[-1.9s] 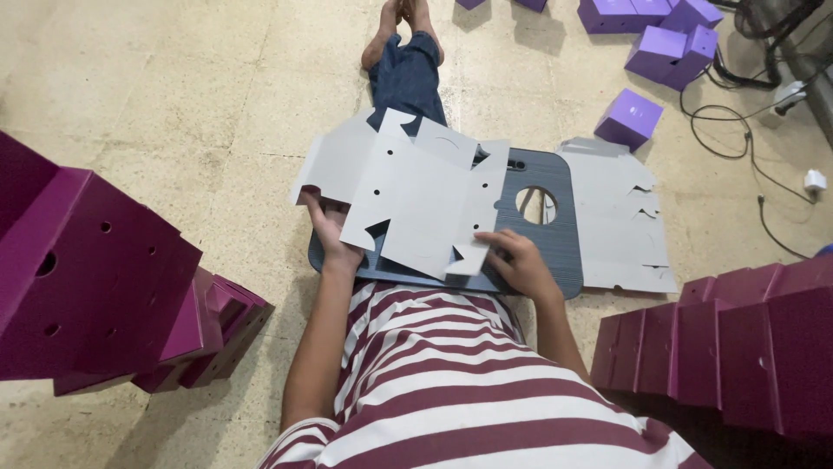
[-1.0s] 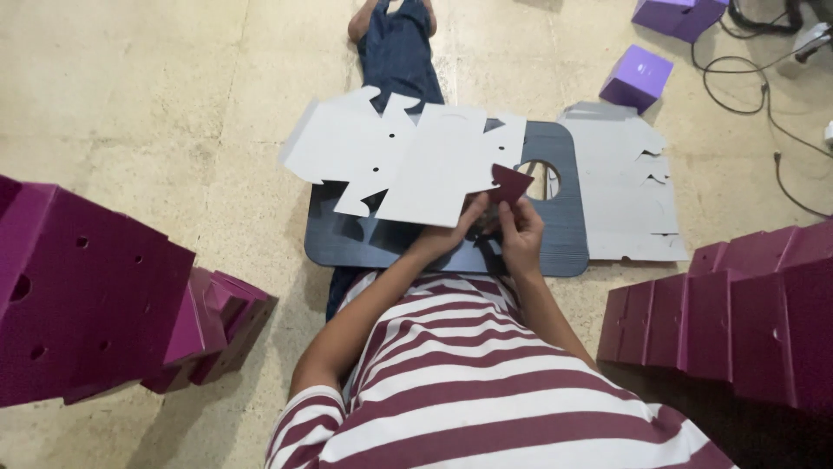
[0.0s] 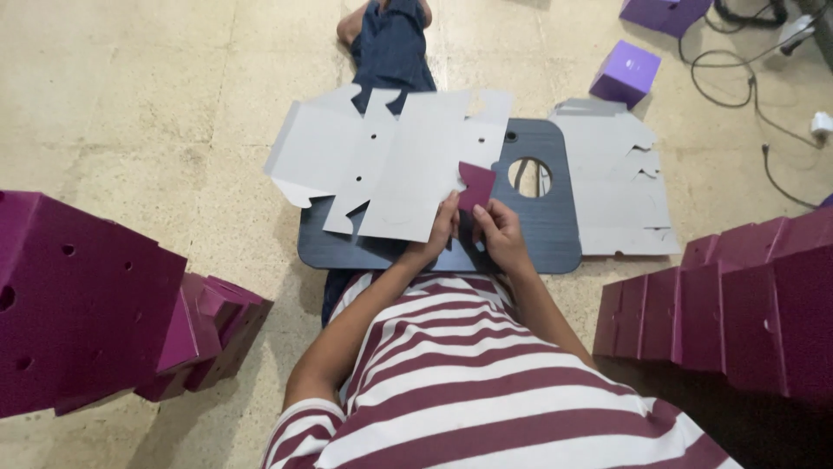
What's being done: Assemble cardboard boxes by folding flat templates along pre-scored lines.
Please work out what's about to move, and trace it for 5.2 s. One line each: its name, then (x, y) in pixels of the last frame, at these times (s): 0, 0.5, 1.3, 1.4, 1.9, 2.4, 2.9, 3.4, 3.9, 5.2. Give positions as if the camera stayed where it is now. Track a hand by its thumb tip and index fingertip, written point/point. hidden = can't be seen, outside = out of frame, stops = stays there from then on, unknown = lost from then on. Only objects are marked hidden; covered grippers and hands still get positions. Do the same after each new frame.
white and magenta cardboard box template: (400, 162) (394, 159) (405, 159) (404, 161) (417, 159) (416, 159) (417, 148) (421, 162) (412, 166) (435, 161)
left hand: (455, 188)/(462, 222) (451, 186)/(461, 212) (470, 194)/(473, 223) (466, 195)/(470, 223) (477, 201)/(477, 216) (452, 196)/(465, 196) (440, 182)/(448, 184) (452, 202)/(452, 195) (457, 211)/(464, 199) (475, 196)/(475, 223)
right hand: (475, 207)/(472, 222) (475, 202)/(473, 220) (475, 206)/(466, 231) (474, 207)/(466, 233) (496, 198)/(486, 219) (494, 197)/(486, 218) (503, 199)/(495, 221) (496, 208)/(470, 230) (474, 200)/(457, 227) (496, 193)/(483, 225)

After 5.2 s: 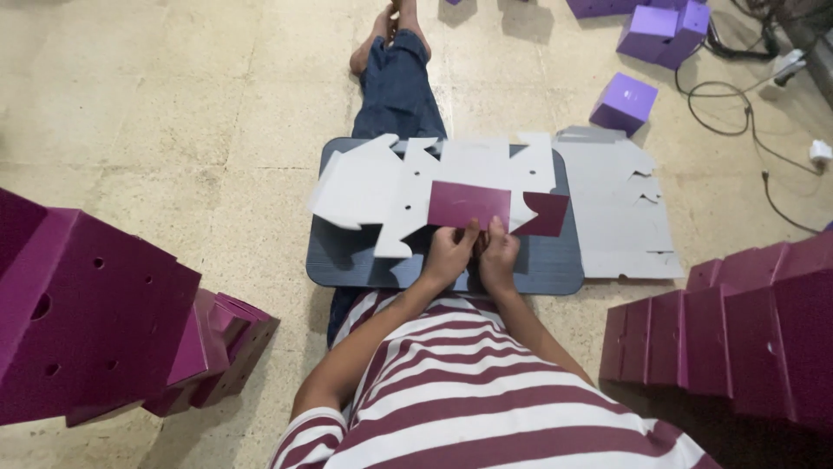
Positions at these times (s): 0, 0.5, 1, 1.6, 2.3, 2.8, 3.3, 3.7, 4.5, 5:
white and magenta cardboard box template: (436, 186) (432, 185) (447, 186) (442, 178) (454, 189) (451, 189) (448, 178) (432, 175) stops
left hand: (474, 220)/(475, 245) (457, 213)/(466, 246) (452, 212)/(461, 238) (456, 206)/(459, 233) (459, 208)/(463, 240) (462, 208)/(466, 237) (462, 211)/(468, 239) (444, 200)/(455, 229) (454, 204)/(467, 225) (449, 207)/(464, 228)
right hand: (494, 217)/(482, 248) (481, 218)/(472, 253) (492, 218)/(482, 243) (494, 216)/(480, 243) (476, 221)/(467, 250) (488, 218)/(475, 239) (479, 216)/(467, 247) (487, 210)/(469, 234) (484, 215)/(472, 239) (487, 217)/(475, 237)

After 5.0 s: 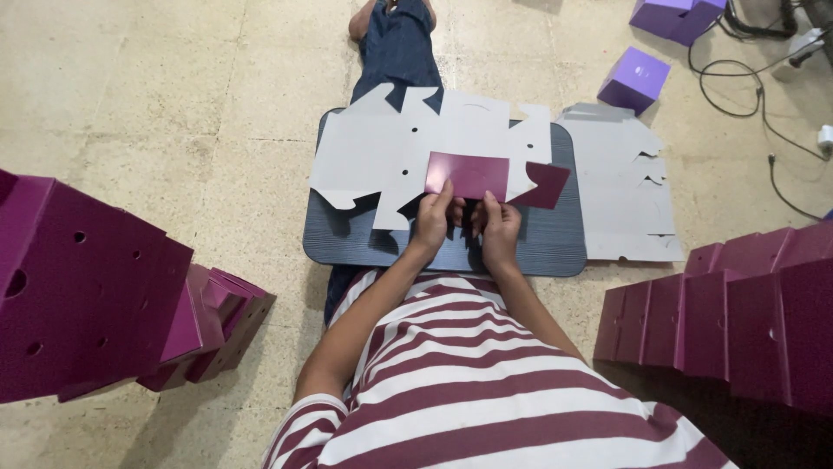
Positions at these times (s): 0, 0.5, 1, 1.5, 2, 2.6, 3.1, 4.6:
white and magenta cardboard box template: (433, 151) (456, 155) (458, 151) (465, 162) (465, 163) (479, 162) (490, 164) (497, 163)
left hand: (450, 181)/(465, 203) (465, 187)/(465, 191) (454, 200)/(455, 204) (435, 196)/(467, 195) (443, 184)/(456, 208) (466, 198)/(469, 225) (464, 194)/(473, 222) (475, 208)/(472, 226)
right hand: (490, 192)/(477, 213) (521, 192)/(504, 203) (524, 193)/(507, 203) (529, 202)/(514, 212) (536, 202)/(511, 214) (476, 206)/(469, 237) (487, 204)/(472, 228) (491, 198)/(480, 219)

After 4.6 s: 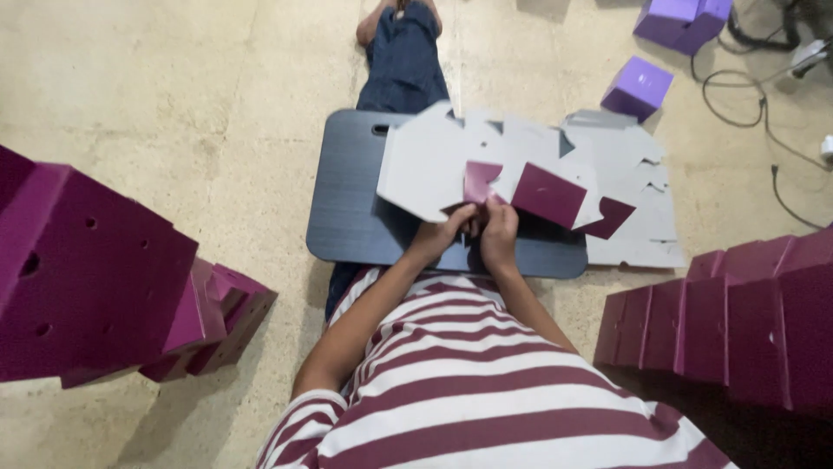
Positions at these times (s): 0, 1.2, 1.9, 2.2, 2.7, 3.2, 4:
white and magenta cardboard box template: (501, 163) (464, 141) (505, 152) (508, 166) (519, 145) (531, 157) (541, 159)
left hand: (479, 206)/(476, 224) (434, 188)/(451, 203) (461, 202)/(473, 211) (464, 200)/(474, 210) (466, 197)/(476, 216) (468, 193)/(476, 207) (465, 190)/(470, 210)
right hand: (494, 197)/(484, 217) (480, 203)/(466, 208) (479, 208)/(479, 201) (486, 201)/(482, 206) (497, 200)/(491, 198) (508, 194)/(501, 195) (499, 195)/(494, 210)

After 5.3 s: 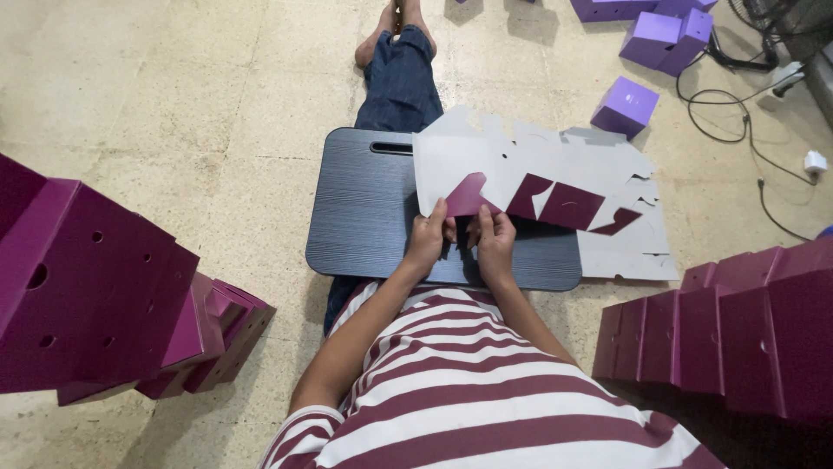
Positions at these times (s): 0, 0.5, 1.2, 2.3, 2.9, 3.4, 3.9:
white and magenta cardboard box template: (526, 173) (537, 176) (479, 150) (407, 169) (418, 147) (411, 150) (411, 150)
left hand: (444, 198)/(459, 227) (447, 200)/(455, 231) (426, 212)/(447, 236) (512, 237)/(476, 225) (484, 227)/(479, 242) (476, 233)/(469, 250) (475, 217)/(472, 239)
right hand: (486, 207)/(476, 221) (489, 208)/(476, 224) (491, 212)/(477, 214) (485, 208)/(480, 210) (475, 212)/(481, 196) (479, 210)/(478, 196) (472, 215)/(472, 199)

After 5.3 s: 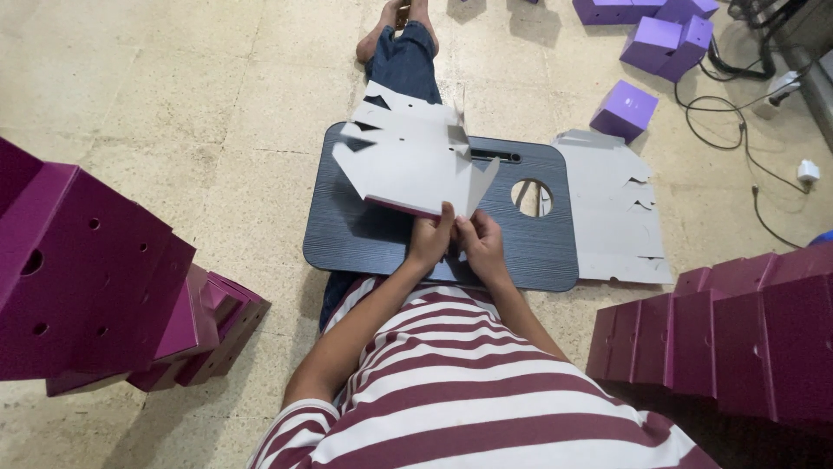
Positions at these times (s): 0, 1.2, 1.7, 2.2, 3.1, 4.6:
white and magenta cardboard box template: (406, 141) (422, 138) (423, 140) (423, 140) (425, 141) (444, 143)
left hand: (446, 202)/(455, 233) (453, 205)/(462, 229) (463, 212)/(461, 232) (448, 208)/(460, 236) stops
right hand: (460, 216)/(455, 225) (484, 209)/(474, 229) (479, 209)/(469, 230) (468, 212)/(464, 241) (476, 207)/(465, 235) (476, 207)/(464, 235)

